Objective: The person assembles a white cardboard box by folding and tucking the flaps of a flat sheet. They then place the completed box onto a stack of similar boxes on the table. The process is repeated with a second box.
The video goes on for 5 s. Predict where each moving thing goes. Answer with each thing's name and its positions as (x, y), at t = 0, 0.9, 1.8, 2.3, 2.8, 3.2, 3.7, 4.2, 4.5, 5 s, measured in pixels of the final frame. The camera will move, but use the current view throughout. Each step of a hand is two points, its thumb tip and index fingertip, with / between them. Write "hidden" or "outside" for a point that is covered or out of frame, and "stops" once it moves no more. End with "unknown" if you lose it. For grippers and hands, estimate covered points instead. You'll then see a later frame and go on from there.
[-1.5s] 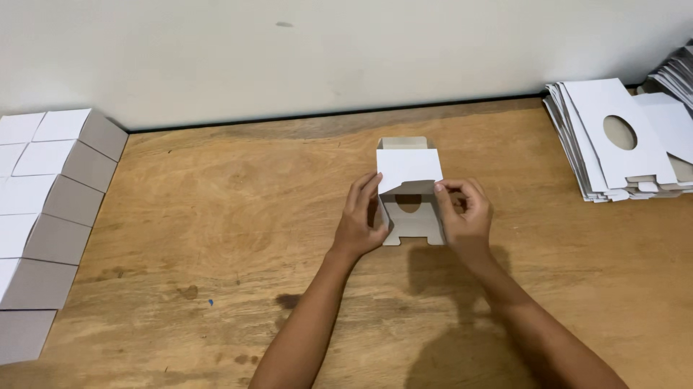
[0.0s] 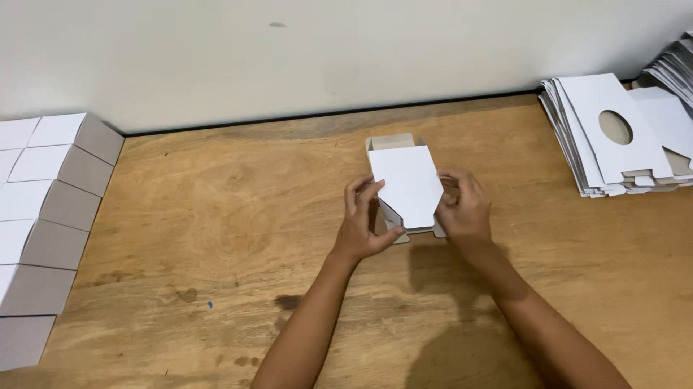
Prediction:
white cardboard box: (406, 188) (390, 179) (394, 170) (382, 173) (381, 175) (386, 180) (382, 183) (379, 189) (385, 185) (397, 183)
left hand: (407, 230)/(383, 182) (391, 221)/(368, 174) (391, 211)/(357, 167) (375, 204)/(352, 174) (375, 205)/(351, 175) (388, 205)/(353, 178) (370, 197)/(354, 188) (365, 199)/(348, 186) (382, 202)/(360, 178) (391, 230)/(372, 175)
right hand: (442, 192)/(439, 174) (430, 211)/(413, 180) (431, 188)/(429, 170) (412, 218)/(407, 198) (410, 212)/(397, 205) (402, 223)/(399, 193) (393, 248)/(392, 201) (391, 252)/(391, 213) (399, 237)/(396, 202) (419, 224)/(411, 185)

